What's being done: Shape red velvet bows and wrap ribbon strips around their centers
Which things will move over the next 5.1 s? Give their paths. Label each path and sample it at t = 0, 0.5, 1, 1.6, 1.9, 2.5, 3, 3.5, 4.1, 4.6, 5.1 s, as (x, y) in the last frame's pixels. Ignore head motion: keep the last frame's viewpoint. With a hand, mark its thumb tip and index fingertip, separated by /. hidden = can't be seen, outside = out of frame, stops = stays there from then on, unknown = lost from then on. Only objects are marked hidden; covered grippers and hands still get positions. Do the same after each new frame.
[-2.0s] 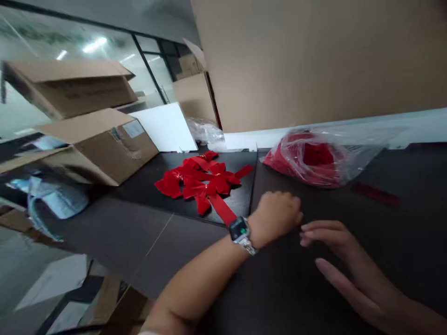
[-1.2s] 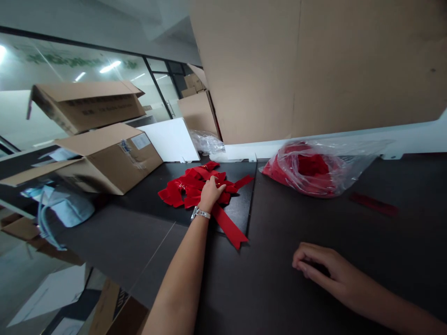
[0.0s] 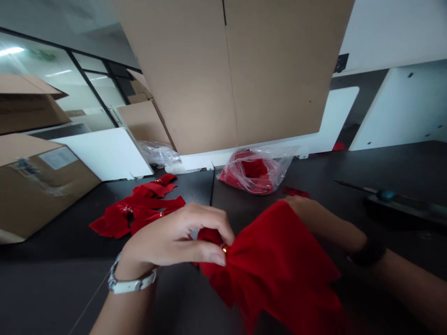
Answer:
red velvet bow with long tails: (255, 265) (258, 277) (254, 274) (243, 260) (240, 257) stops
small dark red ribbon scrap: hidden hidden hidden (284, 203) (280, 202) (258, 214) (258, 212) (258, 214) (258, 220) stops
left hand: (228, 253)/(225, 251) (242, 266)/(246, 261) (241, 263)/(244, 259) (234, 247)/(237, 247) (234, 241)/(237, 238) (258, 217)/(254, 214) (260, 216)/(252, 208) (260, 215)/(255, 211) (266, 224)/(256, 220) (262, 220)/(257, 232) (264, 221)/(257, 234)

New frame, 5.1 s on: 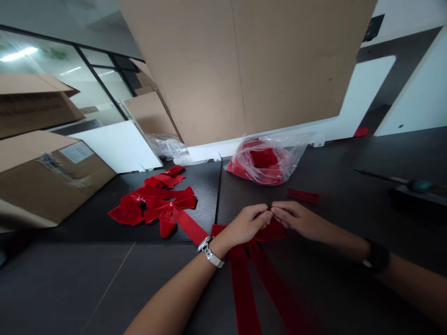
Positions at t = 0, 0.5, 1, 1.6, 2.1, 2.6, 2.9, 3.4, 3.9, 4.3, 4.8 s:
small dark red ribbon scrap: (270, 208) (271, 208) (270, 207) (272, 208) (302, 181) stops
short red velvet ribbon strip: (303, 196) (303, 196) (303, 196) (303, 196) (303, 196) (299, 193) (297, 194) (268, 210) (268, 215) (272, 219) (274, 220)
right hand: (269, 208)/(281, 222) (270, 209)/(281, 223) (270, 207)/(279, 222) (270, 206)/(280, 220) (298, 184)/(300, 187) (295, 193)/(295, 191) (293, 197)/(293, 196) (271, 207)/(272, 205) (271, 212)/(273, 211) (271, 213)/(275, 217) (273, 211)/(271, 215)

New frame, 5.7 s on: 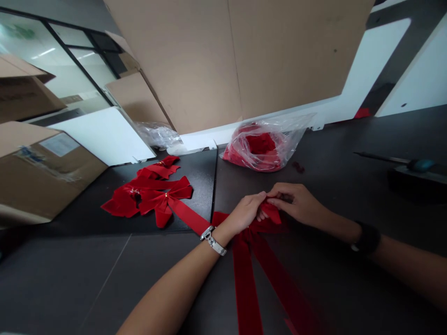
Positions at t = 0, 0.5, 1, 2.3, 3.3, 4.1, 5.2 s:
short red velvet ribbon strip: (271, 211) (269, 213) (272, 214) (271, 213) (272, 226) (275, 223) (272, 207)
left hand: (264, 191)/(268, 209) (264, 196)/(278, 201) (269, 197)/(279, 210) (264, 193)/(264, 210) (275, 213)/(277, 222) (274, 212)/(271, 217) (272, 203)/(269, 207)
right hand: (269, 199)/(270, 204) (268, 200)/(268, 204) (267, 195)/(279, 211) (267, 198)/(277, 214) (268, 208)/(284, 226) (265, 206)/(277, 219) (272, 197)/(274, 204)

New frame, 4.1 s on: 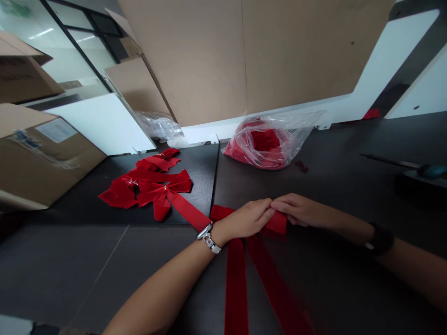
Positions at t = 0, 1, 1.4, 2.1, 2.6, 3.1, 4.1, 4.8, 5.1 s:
short red velvet ribbon strip: (277, 221) (275, 206) (277, 210) (274, 211) (275, 209) (274, 217) (278, 198) stops
left hand: (276, 211)/(272, 215) (275, 202)/(270, 205) (274, 201)/(268, 211) (273, 204)/(270, 215) (275, 206)/(267, 219) (276, 207)/(265, 220) (274, 202)/(273, 196) stops
right hand: (267, 204)/(278, 218) (275, 196)/(276, 203) (276, 201)/(281, 210) (280, 206)/(278, 211) (280, 207)/(282, 219) (279, 207)/(288, 223) (277, 203)/(279, 200) (276, 203)/(276, 195) (277, 202)/(276, 197)

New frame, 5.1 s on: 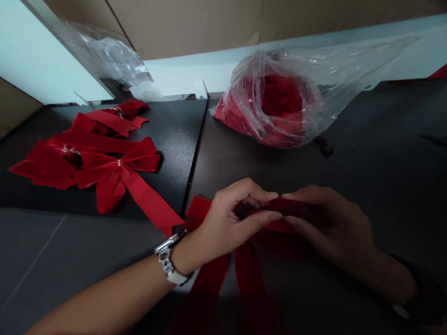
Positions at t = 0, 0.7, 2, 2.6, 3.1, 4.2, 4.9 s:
short red velvet ribbon strip: (286, 212) (286, 212) (277, 213) (269, 208) (268, 205) (299, 165) (299, 165)
left hand: (281, 218)/(277, 202) (279, 217)/(274, 204) (280, 211)/(274, 196) (274, 211)/(265, 206) (274, 210)/(266, 206) (245, 168)/(249, 178) (250, 181)/(255, 188)
right hand: (286, 212)/(286, 204) (283, 211)/(275, 200) (278, 209)/(271, 198) (274, 209)/(265, 203) (272, 210)/(268, 209) (302, 154)/(290, 136) (267, 113)/(265, 110)

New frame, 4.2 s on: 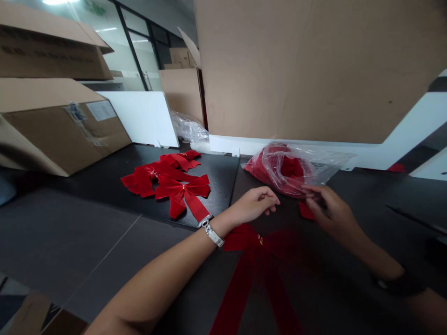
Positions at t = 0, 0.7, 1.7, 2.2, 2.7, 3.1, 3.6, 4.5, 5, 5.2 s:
short red velvet ribbon strip: hidden hidden hidden hidden (312, 153) (290, 215) (291, 217) (289, 219) (295, 226) (289, 219)
left hand: (276, 199)/(278, 205) (278, 207)/(282, 212) (284, 210)/(285, 216) (285, 211)/(286, 217) (285, 211)/(285, 217) (284, 205)/(284, 214) (285, 215)/(276, 209) (296, 222)/(281, 224) (301, 228)/(286, 226) (296, 225)/(286, 222)
right hand: (307, 198)/(299, 188) (283, 173)/(282, 171) (288, 175)/(289, 177) unknown

